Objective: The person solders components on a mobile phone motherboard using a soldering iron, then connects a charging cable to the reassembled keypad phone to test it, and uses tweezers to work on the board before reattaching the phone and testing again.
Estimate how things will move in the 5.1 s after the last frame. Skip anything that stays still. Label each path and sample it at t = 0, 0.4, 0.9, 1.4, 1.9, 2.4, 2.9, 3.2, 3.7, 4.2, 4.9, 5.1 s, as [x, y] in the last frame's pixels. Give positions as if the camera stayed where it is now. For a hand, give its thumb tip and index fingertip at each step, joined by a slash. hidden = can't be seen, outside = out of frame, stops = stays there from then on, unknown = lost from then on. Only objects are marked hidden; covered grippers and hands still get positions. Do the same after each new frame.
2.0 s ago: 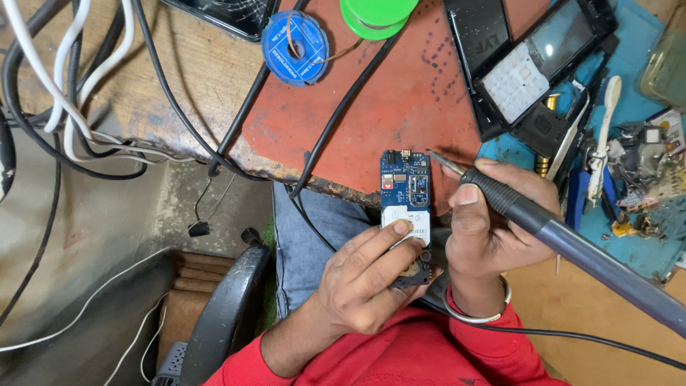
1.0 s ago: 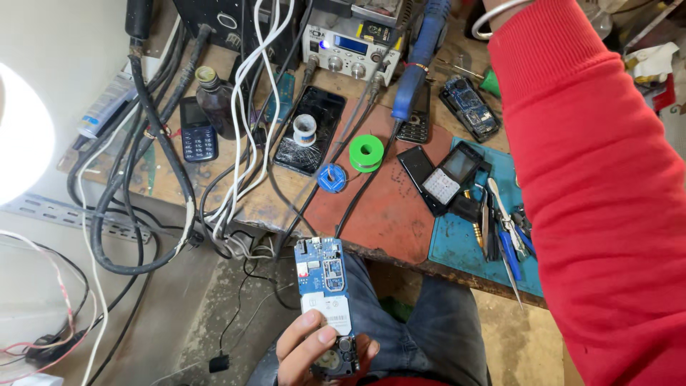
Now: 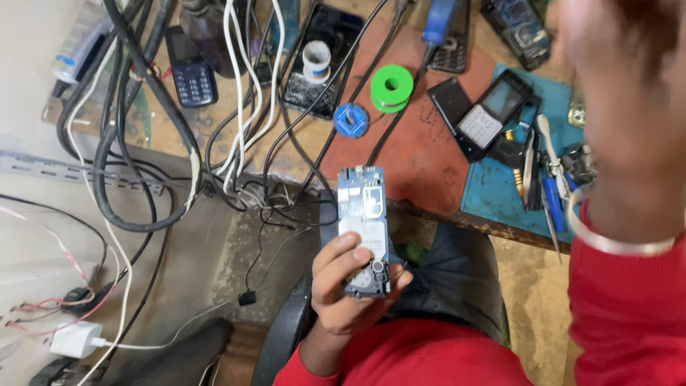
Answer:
blue phone motherboard with screen: [363, 231] [413, 231] [434, 248] [435, 223] [462, 234] [323, 293] [272, 305] [274, 279] [277, 276] [269, 274] [264, 271] [289, 285]
white charging cable: [244, 193] [244, 193] [244, 193] [244, 193] [244, 193] [244, 193] [244, 193] [244, 193] [244, 193] [263, 193] [269, 202] [284, 201]
left hand: [401, 266]/[381, 280] [444, 281]/[420, 285] [445, 257]/[442, 264] [426, 226]/[411, 208] [467, 267]/[432, 196] [345, 315]/[311, 257] [290, 311]/[255, 276] [287, 278]/[260, 250] [289, 271]/[262, 244] [279, 269]/[253, 242] [270, 273]/[259, 240] [292, 295]/[295, 255]
right hand: [540, 43]/[558, 11] [453, 280]/[454, 261] [639, 171]/[631, 173] [478, 271]/[532, 220] [485, 278]/[521, 207] [401, 278]/[397, 265] [298, 246]/[293, 225] [301, 225]/[305, 197] [302, 206]/[301, 213] [253, 236]/[255, 188] [294, 251]/[283, 246] [315, 241]/[304, 234]

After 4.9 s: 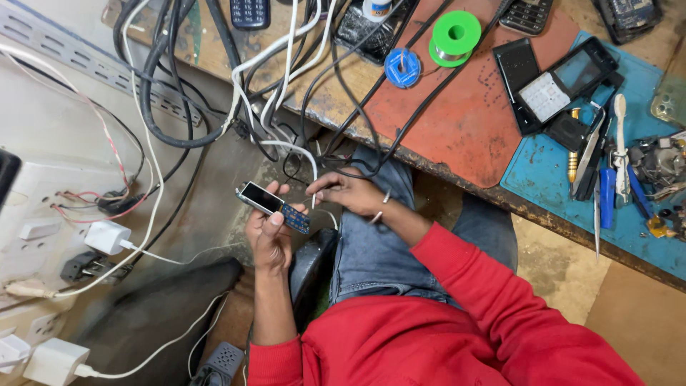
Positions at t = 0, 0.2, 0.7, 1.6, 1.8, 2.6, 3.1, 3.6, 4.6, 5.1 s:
blue phone motherboard with screen: [274, 208] [295, 226] [295, 239] [362, 181] [400, 172] [394, 165] [402, 164] [407, 162] [428, 147] [469, 117]
white charging cable: [292, 147] [307, 152] [318, 195] [411, 259] [459, 264] [452, 263] [463, 265] [465, 262] [456, 256] [435, 250]
left hand: [280, 210]/[275, 178] [296, 234]/[307, 199] [293, 257]/[308, 208] [352, 205]/[353, 150] [387, 186]/[397, 144] [390, 192]/[388, 130] [401, 191]/[395, 128] [415, 192]/[403, 127] [435, 178]/[429, 125] [449, 126]/[461, 86]
right hand: [307, 195]/[297, 189] [329, 189]/[319, 180] [337, 207]/[328, 190] [454, 245]/[456, 220] [468, 246]/[492, 232] [462, 235]/[475, 216] [470, 233]/[485, 212] [477, 229]/[491, 209] [479, 219]/[494, 199] [526, 178]/[530, 168]

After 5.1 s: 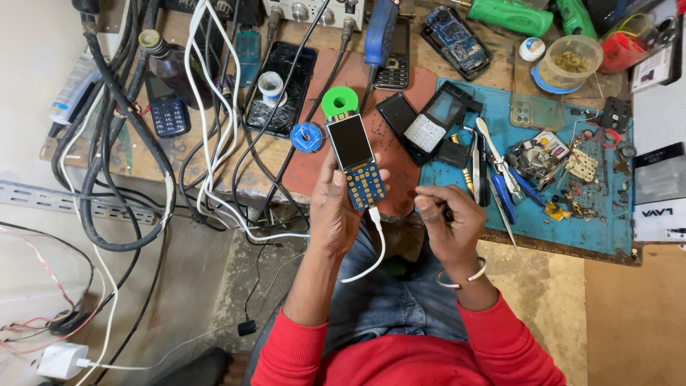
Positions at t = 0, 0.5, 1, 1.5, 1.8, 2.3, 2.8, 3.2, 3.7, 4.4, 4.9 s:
white charging cable: [348, 280] [348, 280] [349, 280] [348, 276] [349, 276] [349, 276] [347, 275] [348, 275] [359, 270] [368, 267] [368, 260]
left hand: [337, 173]/[347, 139] [343, 181]/[345, 146] [343, 182]/[346, 147] [343, 180]/[347, 146] [344, 181]/[348, 147] [344, 180]/[348, 147] [343, 178]/[348, 147] [344, 180]/[349, 148] [346, 184]/[344, 151] [363, 191]/[354, 157] [372, 190]/[362, 164]
right hand: [418, 197]/[422, 189] [413, 195]/[419, 191] [412, 196]/[417, 193] [411, 194]/[417, 191] [412, 194]/[417, 191] [411, 194]/[416, 191] [411, 194]/[416, 191] [410, 193]/[416, 191] [385, 222]/[395, 201] [394, 210]/[400, 201] [398, 211]/[401, 200]

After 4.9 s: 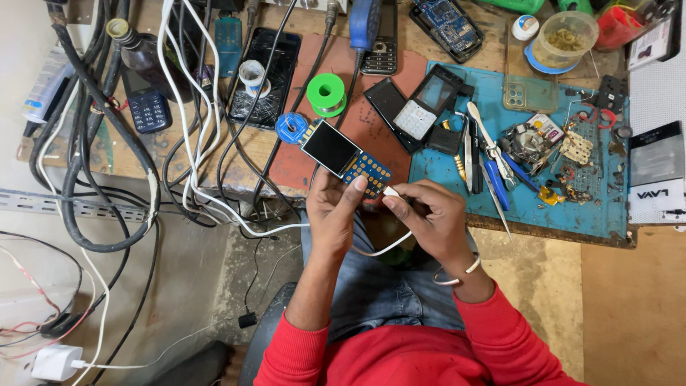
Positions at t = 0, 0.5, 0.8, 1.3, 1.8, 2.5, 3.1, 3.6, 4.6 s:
blue phone motherboard with screen: [345, 159] [343, 159] [348, 158] [350, 157] [347, 153] [330, 167] [331, 163] [331, 169] [336, 167]
white charging cable: [359, 252] [369, 249] [368, 249] [367, 246] [363, 247] [365, 243] [363, 257] [360, 260] [355, 265]
left hand: [361, 180]/[349, 154] [363, 177]/[353, 160] [367, 176]/[356, 158] [370, 176]/[360, 160] [360, 183]/[348, 144] [343, 190]/[338, 146] [334, 185]/[337, 146] [350, 192]/[340, 153] [343, 191]/[346, 152]
right hand: [388, 201]/[391, 190] [390, 201]/[398, 183] [394, 200]/[400, 183] [394, 197]/[400, 180] [394, 194]/[398, 180] [386, 203]/[390, 178] [384, 209]/[387, 189] [387, 207]/[388, 189] [381, 217]/[387, 196]

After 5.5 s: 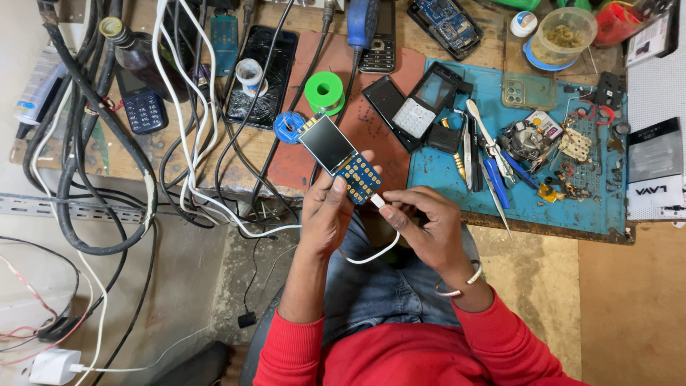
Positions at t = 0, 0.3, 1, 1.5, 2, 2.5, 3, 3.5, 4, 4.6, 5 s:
blue phone motherboard with screen: [340, 159] [341, 159] [343, 159] [342, 159] [342, 158] [349, 153] [364, 140] [355, 152] [338, 152] stops
white charging cable: [354, 262] [354, 262] [354, 260] [352, 260] [353, 259] [347, 266] [349, 276] [351, 272] [349, 263] [355, 249] [354, 233]
left hand: [338, 178]/[355, 154] [340, 177]/[355, 152] [340, 177]/[357, 153] [340, 178]/[357, 154] [342, 178]/[357, 154] [342, 178]/[354, 148] [356, 181]/[353, 145] [353, 178]/[354, 162] [342, 172]/[338, 160] stops
right hand: [384, 211]/[387, 194] [384, 211]/[387, 195] [384, 210]/[387, 194] [382, 210]/[385, 194] [372, 212]/[382, 193] [376, 203]/[385, 190] [387, 197]/[386, 189] [390, 202]/[387, 196] [380, 202]/[387, 185] [374, 196]/[383, 181] [377, 191]/[387, 175]

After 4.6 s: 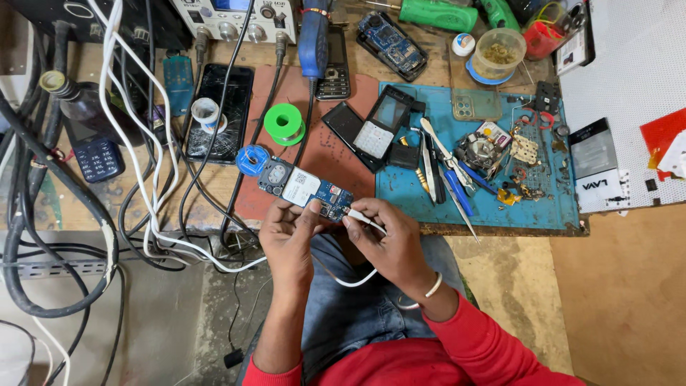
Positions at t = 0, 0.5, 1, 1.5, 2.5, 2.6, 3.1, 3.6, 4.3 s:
white charging cable: [337, 279] [334, 262] [336, 253] [334, 253] [330, 257] [330, 258] [329, 257] [328, 259] [332, 276]
right hand: [349, 222]/[356, 207] [351, 217]/[359, 200] [349, 216]/[357, 197] [344, 221]/[353, 193] [384, 213]/[377, 196] [382, 213]/[374, 201] [373, 209]/[366, 202] [381, 208]/[369, 201] [359, 213]/[355, 201]

